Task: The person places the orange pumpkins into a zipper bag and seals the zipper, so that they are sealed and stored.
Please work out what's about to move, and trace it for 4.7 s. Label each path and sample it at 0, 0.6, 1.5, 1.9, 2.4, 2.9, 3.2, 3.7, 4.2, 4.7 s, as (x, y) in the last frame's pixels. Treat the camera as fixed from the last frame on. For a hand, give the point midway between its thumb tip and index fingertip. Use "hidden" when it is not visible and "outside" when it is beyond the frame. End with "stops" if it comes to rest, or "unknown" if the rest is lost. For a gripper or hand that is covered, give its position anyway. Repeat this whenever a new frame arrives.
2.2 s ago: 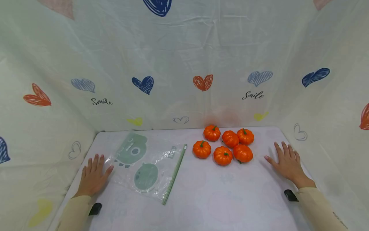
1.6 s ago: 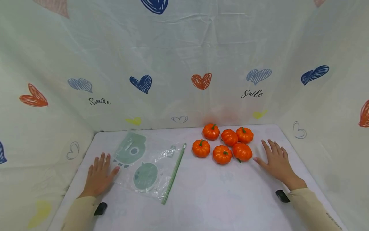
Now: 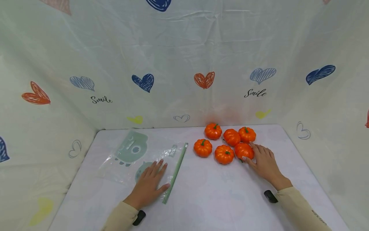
small orange pumpkin: (244, 151) (244, 151) (244, 151) (244, 152) (245, 152) (249, 152) (250, 149) (243, 149) (233, 152) (221, 156)
left hand: (165, 176) (176, 188) (168, 185) (164, 182) (164, 178) stops
right hand: (247, 152) (246, 153) (246, 153) (246, 154) (248, 154) (252, 153) (253, 152) (245, 152) (235, 155) (221, 158)

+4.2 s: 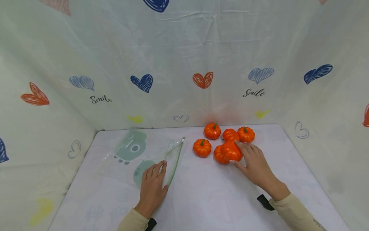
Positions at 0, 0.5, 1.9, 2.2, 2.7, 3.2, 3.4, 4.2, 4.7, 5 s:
small orange pumpkin: (232, 151) (220, 155) (179, 167) (176, 167) (173, 168) (171, 168) (170, 168) (167, 168) (164, 169) (161, 169)
right hand: (234, 155) (220, 158) (178, 169) (175, 169) (170, 170) (167, 170) stops

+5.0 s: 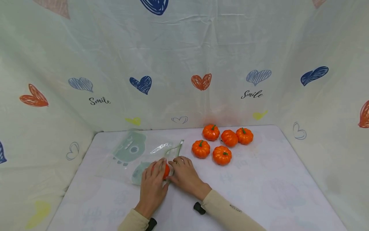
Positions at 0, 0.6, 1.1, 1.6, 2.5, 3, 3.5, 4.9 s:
small orange pumpkin: (221, 155) (221, 155) (221, 155) (222, 155) (221, 156) (218, 157) (208, 162) (176, 174)
right hand: (166, 172) (190, 166) (212, 158) (221, 158) (222, 158) (218, 160) (209, 164) (175, 177)

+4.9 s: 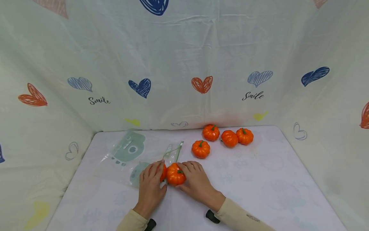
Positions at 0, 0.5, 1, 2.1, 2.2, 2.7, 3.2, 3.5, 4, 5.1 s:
small orange pumpkin: (176, 175) (171, 173) (169, 173) (164, 173) (164, 173) (165, 173) (160, 174) stops
right hand: (175, 177) (170, 176) (167, 175) (161, 174) (162, 174) (167, 175) (166, 173) (180, 164) (196, 158) (197, 153)

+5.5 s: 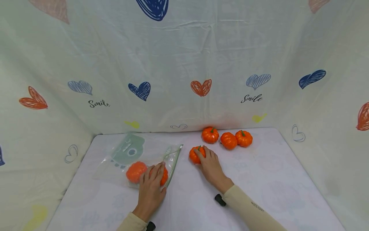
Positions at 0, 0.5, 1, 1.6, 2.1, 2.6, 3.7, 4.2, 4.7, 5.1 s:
small orange pumpkin: (198, 155) (193, 162) (186, 165) (179, 167) (174, 166) (172, 166) (169, 168) (166, 165) (163, 163) (163, 163)
right hand: (194, 160) (189, 167) (182, 171) (174, 173) (169, 171) (166, 171) (172, 171) (168, 168) (166, 166) (180, 162)

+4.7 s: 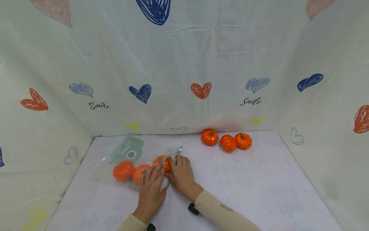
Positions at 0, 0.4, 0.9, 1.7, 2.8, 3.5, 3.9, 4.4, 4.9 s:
small orange pumpkin: (243, 141) (243, 141) (243, 141) (243, 141) (242, 141) (242, 140) (245, 142) (247, 146) (237, 149)
right hand: (166, 168) (180, 164) (205, 157) (234, 150) (244, 143) (243, 143) (247, 145) (251, 148) (240, 152)

